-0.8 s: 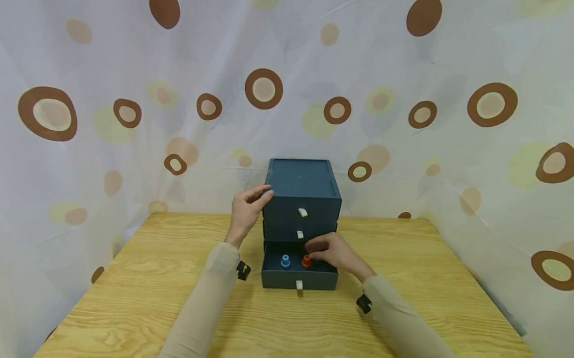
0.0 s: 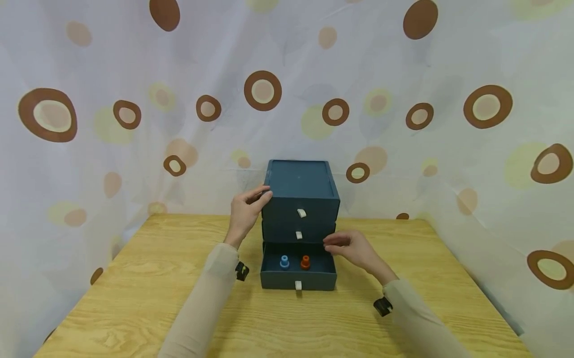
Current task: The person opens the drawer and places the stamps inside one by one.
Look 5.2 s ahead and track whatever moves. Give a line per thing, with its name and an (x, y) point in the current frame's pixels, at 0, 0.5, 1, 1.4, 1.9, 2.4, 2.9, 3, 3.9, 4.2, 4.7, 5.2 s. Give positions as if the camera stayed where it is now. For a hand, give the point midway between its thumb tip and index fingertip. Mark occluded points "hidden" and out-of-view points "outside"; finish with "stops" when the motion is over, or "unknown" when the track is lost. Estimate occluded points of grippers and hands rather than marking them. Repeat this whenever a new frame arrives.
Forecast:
dark blue drawer with white pull tab: (299, 277) (299, 277) (299, 277) (299, 277) (299, 277) (298, 278) (298, 277) (298, 276) (297, 271) (297, 269) (297, 266) (297, 261)
right hand: (329, 242) (324, 252) (315, 260) (310, 270) (307, 279) (306, 284) (302, 282) (301, 281) (301, 274) (300, 272) (300, 269) (299, 264)

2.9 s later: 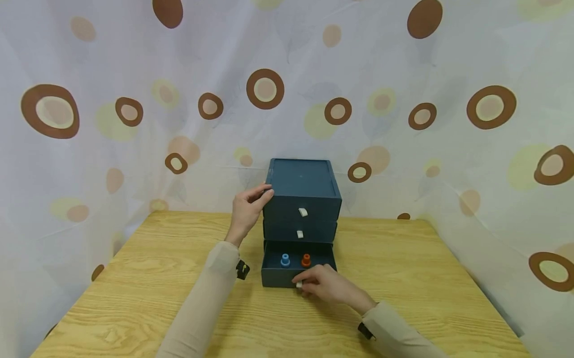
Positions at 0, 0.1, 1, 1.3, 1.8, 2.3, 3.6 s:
dark blue drawer with white pull tab: (299, 276) (298, 276) (298, 270) (298, 268) (298, 265) (297, 260) (298, 249)
right hand: (302, 281) (302, 280) (302, 273) (301, 271) (301, 268) (300, 263) (301, 251)

